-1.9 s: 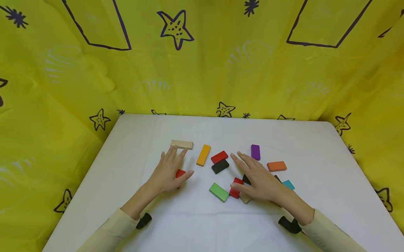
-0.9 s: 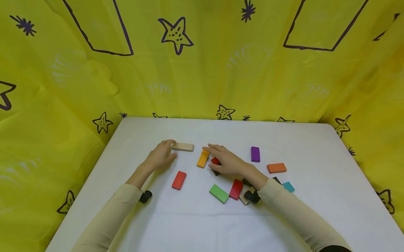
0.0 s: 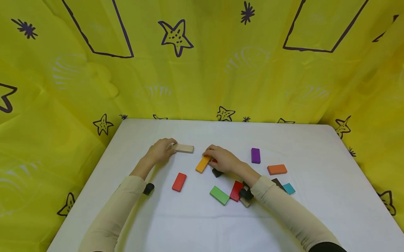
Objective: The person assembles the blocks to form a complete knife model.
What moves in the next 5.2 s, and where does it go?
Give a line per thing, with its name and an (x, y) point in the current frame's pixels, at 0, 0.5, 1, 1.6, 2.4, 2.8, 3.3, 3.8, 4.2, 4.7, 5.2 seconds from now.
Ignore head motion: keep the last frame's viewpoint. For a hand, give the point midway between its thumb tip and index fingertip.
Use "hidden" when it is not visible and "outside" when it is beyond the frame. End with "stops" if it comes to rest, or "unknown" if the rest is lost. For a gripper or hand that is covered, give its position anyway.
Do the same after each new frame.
long yellow block: (204, 162) (203, 164) (203, 163) (207, 153) (207, 147) stops
right hand: (208, 160) (209, 161) (209, 161) (215, 154) (215, 148) (213, 148) (215, 146) (225, 151) (229, 157) (232, 161) (233, 158)

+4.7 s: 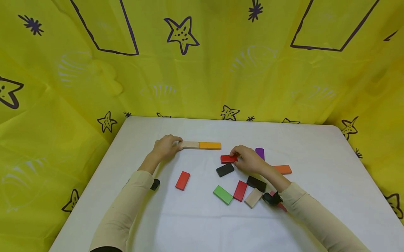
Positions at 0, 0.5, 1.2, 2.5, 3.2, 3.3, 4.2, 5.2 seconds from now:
red block: (229, 159) (230, 155) (228, 146) stops
dark green-black block: (225, 169) (225, 169) (225, 169) (225, 169) (225, 170) (225, 170) (234, 161) (244, 147)
right hand: (236, 160) (237, 157) (235, 148) (232, 156) (231, 170) (231, 170) (241, 162) (251, 148)

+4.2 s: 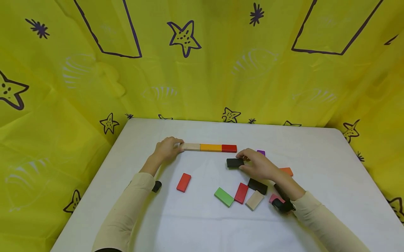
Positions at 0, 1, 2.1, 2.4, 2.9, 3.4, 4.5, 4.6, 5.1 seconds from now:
dark green-black block: (235, 163) (245, 149) stops
purple block: (261, 153) (261, 153) (261, 153) (261, 158) (265, 166) (266, 165) (263, 152) stops
right hand: (242, 164) (252, 150) (251, 149) (258, 152) (266, 157) (269, 165) (269, 154) (269, 153) (266, 153)

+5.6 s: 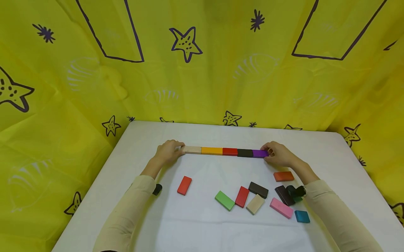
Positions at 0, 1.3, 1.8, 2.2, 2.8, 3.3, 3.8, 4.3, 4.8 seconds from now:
dark brown block: (258, 190) (258, 190) (259, 189) (258, 187) (257, 185) (249, 177) (240, 172) (233, 167) (227, 164)
right hand: (266, 156) (266, 180) (265, 192) (267, 190) (266, 188) (258, 179) (249, 173) (240, 168) (235, 165)

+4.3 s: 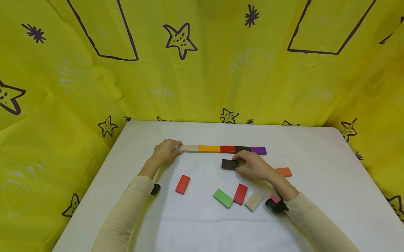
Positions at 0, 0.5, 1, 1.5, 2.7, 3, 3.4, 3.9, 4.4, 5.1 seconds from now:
dark brown block: (230, 165) (224, 162) (221, 159) (221, 158) stops
right hand: (238, 166) (233, 163) (229, 160) (229, 158) (226, 157) (226, 156) (227, 161) (231, 175) (239, 184) (245, 192)

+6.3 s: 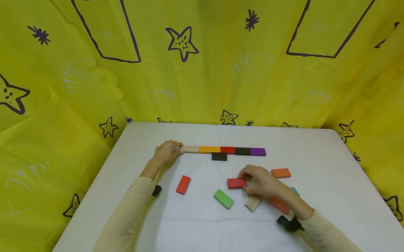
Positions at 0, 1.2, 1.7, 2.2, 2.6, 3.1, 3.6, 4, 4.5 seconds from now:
crimson red block: (237, 183) (236, 162) (235, 160) (235, 158) stops
right hand: (246, 185) (243, 164) (243, 162) (241, 160) (241, 159) (240, 159) (237, 167) (233, 179) (231, 190)

